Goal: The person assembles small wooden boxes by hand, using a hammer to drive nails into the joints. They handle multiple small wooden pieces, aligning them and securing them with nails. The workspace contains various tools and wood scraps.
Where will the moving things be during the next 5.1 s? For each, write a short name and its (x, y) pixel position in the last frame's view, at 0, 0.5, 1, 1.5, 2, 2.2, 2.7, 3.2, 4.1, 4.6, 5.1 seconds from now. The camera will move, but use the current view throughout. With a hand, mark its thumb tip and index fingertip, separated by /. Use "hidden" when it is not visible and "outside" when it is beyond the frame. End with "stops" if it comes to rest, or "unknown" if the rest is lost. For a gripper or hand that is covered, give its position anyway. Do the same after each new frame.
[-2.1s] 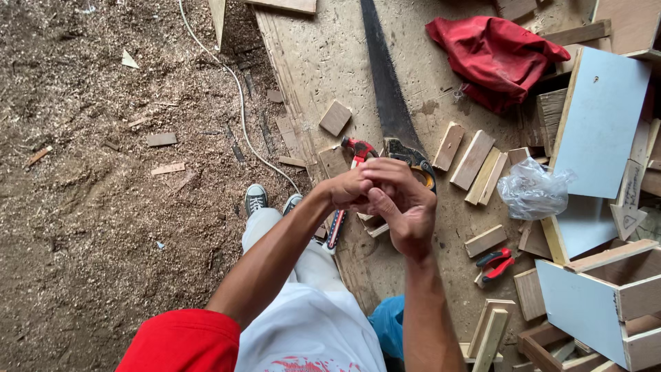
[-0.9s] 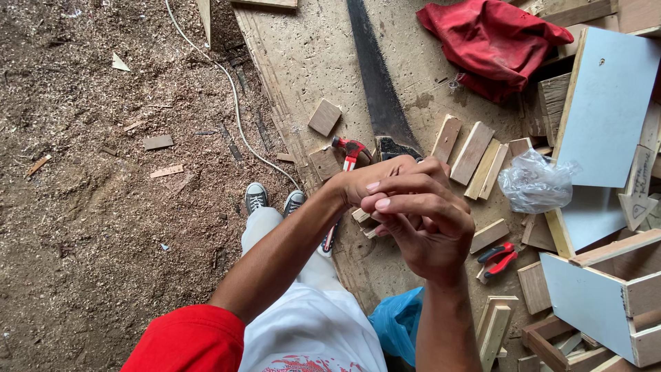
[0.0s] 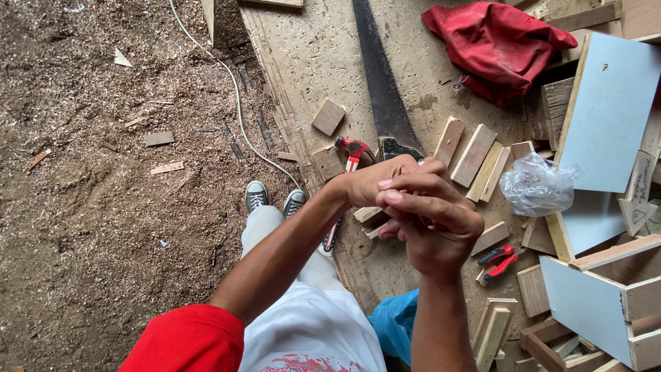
red claw hammer: (345, 186) (345, 186) (345, 186) (345, 186) (347, 183) (347, 186) (372, 188) (368, 192) (367, 192) (377, 194) (366, 198)
small plywood block: (327, 162) (327, 162) (327, 162) (327, 162) (327, 162) (324, 161) (325, 157) (325, 157) (327, 159) (326, 148) (313, 158)
left hand: (406, 219)/(404, 215) (407, 177)/(420, 175) (413, 200)/(416, 191) (386, 175)/(388, 183) (326, 163)/(324, 160) (335, 175)/(318, 142) (336, 163)/(336, 148) (336, 160)/(339, 150) (336, 160)/(336, 149) (334, 156)/(324, 145) (322, 166)/(316, 154)
right hand: (381, 205)/(390, 195) (402, 195)/(411, 170) (399, 216)/(412, 193) (377, 194)/(395, 187) (335, 211)/(352, 206) (332, 214)/(349, 211) (359, 212)/(362, 207) (362, 214)/(364, 213) (362, 208)/(362, 208) (373, 212)/(366, 227) (363, 217)/(357, 233)

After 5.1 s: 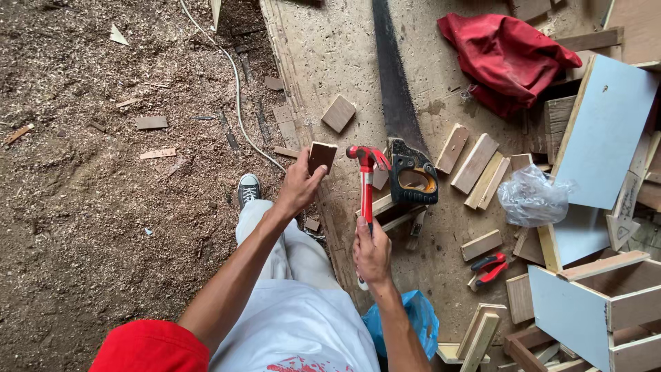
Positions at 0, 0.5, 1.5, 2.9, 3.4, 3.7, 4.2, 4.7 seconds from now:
red claw hammer: (367, 199) (368, 198) (350, 203) (342, 198) (345, 197) (343, 195) (343, 197) (378, 204)
small plywood block: (322, 158) (326, 165) (322, 163) (318, 162) (320, 160) (322, 160) (320, 160) (327, 137)
right hand: (362, 218)/(355, 234) (363, 217)/(357, 232) (353, 222)/(344, 238) (346, 216)/(344, 222) (347, 217)/(344, 223) (345, 215)/(342, 215) (345, 217)/(344, 224) (378, 222)/(366, 237)

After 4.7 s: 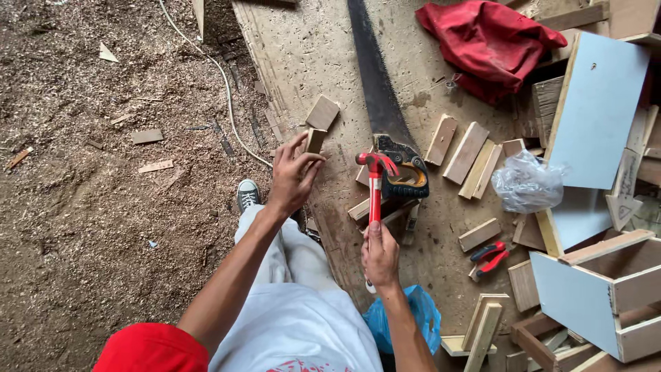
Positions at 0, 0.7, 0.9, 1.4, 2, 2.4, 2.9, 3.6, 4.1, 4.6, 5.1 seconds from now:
red claw hammer: (375, 205) (363, 210) (366, 210) (353, 201) (354, 197) (358, 184) (357, 190) (344, 191) (356, 188) (351, 190) (342, 189)
small plywood block: (314, 144) (312, 143) (313, 161) (321, 164) (324, 156) (323, 153) (324, 155) (322, 157) (321, 155) (321, 154) hidden
left hand: (320, 166)/(321, 160) (320, 160)/(302, 127) (320, 168)/(316, 148) (320, 169)/(315, 157) (314, 160)/(319, 143) (310, 159)/(316, 148) (313, 159)/(318, 146) (309, 160)/(314, 147) (306, 162)/(316, 146) (304, 156)/(317, 140) (306, 159)/(321, 141)
right hand: (376, 223)/(366, 239) (365, 228)/(356, 244) (366, 229)/(357, 245) (353, 219)/(346, 233) (356, 214)/(346, 229) (357, 203)/(347, 213) (353, 206)/(345, 218) (346, 206)/(343, 208) (354, 212)/(347, 217) (352, 208)/(341, 222) (345, 207)/(340, 217)

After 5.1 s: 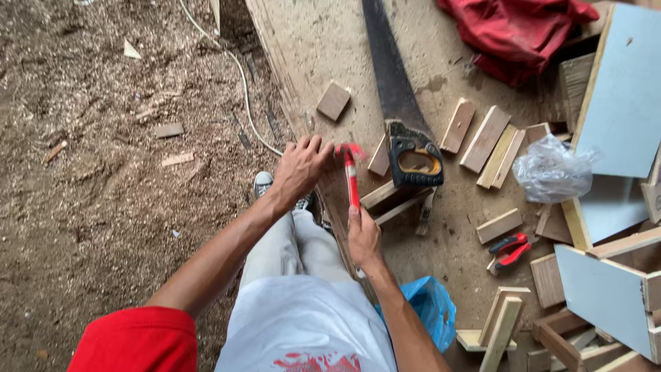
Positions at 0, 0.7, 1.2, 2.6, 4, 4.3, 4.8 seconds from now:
red claw hammer: (352, 190) (359, 193) (350, 195) (356, 203) (339, 216) (333, 219) (354, 214)
small plywood block: hidden hidden (326, 150) (319, 144) (332, 170) stops
left hand: (316, 162)/(329, 143) (318, 159)/(327, 142) (315, 159)/(319, 141) (326, 155)/(315, 139) (350, 193)/(326, 147) (348, 195)/(325, 149) (347, 198)/(326, 151)
right hand: (355, 208)/(351, 218) (358, 207)/(350, 225) (354, 211)/(348, 224) (361, 211)/(352, 230) (359, 225)/(351, 242) (354, 221)/(351, 232) (362, 231)/(355, 236)

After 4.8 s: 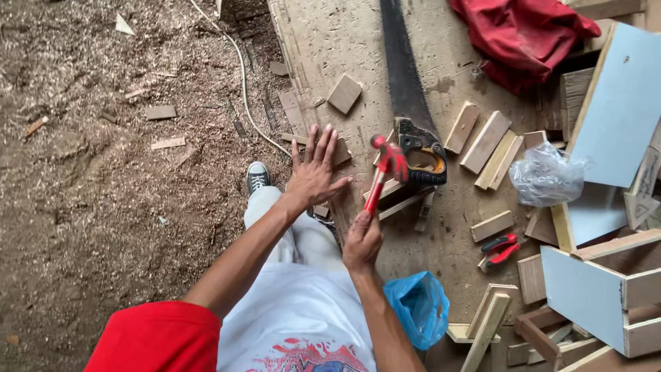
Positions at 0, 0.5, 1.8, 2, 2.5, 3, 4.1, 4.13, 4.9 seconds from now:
red claw hammer: (376, 191) (368, 184) (486, 291) outside stops
small plywood block: (339, 152) (335, 147) (367, 153) (395, 192) (440, 274) outside outside outside outside
left hand: (350, 185)/(332, 136) (349, 172)/(332, 124) (366, 144)/(375, 153) (382, 194)/(392, 186) (428, 247)/(428, 246) outside/(561, 362) outside outside outside/(566, 370)
right hand: (365, 217)/(356, 222) (361, 200)/(352, 217) (396, 238)/(402, 239) (399, 239)/(417, 233) (439, 285)/(447, 280) (489, 369)/(500, 356) outside outside (548, 365)/(562, 357)

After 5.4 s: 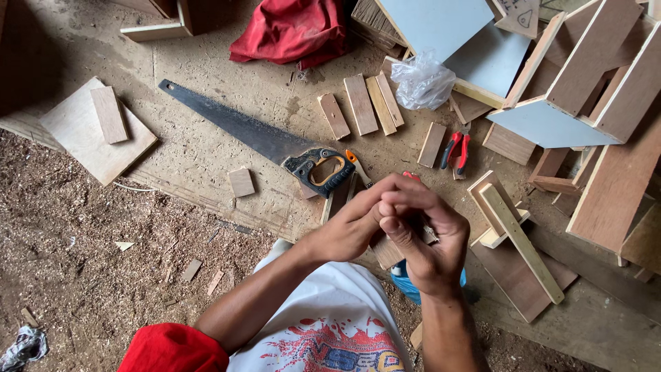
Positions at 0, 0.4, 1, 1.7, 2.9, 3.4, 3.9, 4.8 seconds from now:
small plywood block: (393, 249) (393, 251) (393, 258) (437, 260) hidden hidden hidden hidden
left hand: (395, 203)/(422, 194) (401, 221)/(423, 191) (402, 243)/(423, 199) (402, 286)/(425, 218) (396, 287)/(431, 225) (393, 293)/(435, 227) (391, 277)/(433, 225) (394, 271)/(431, 220)
right hand: (387, 219)/(391, 200) (392, 231)/(398, 214) (397, 243)/(410, 231) (406, 280)/(418, 255) (396, 284)/(404, 266) (404, 288)/(408, 273) (392, 283)/(401, 271) (394, 273)/(400, 268)

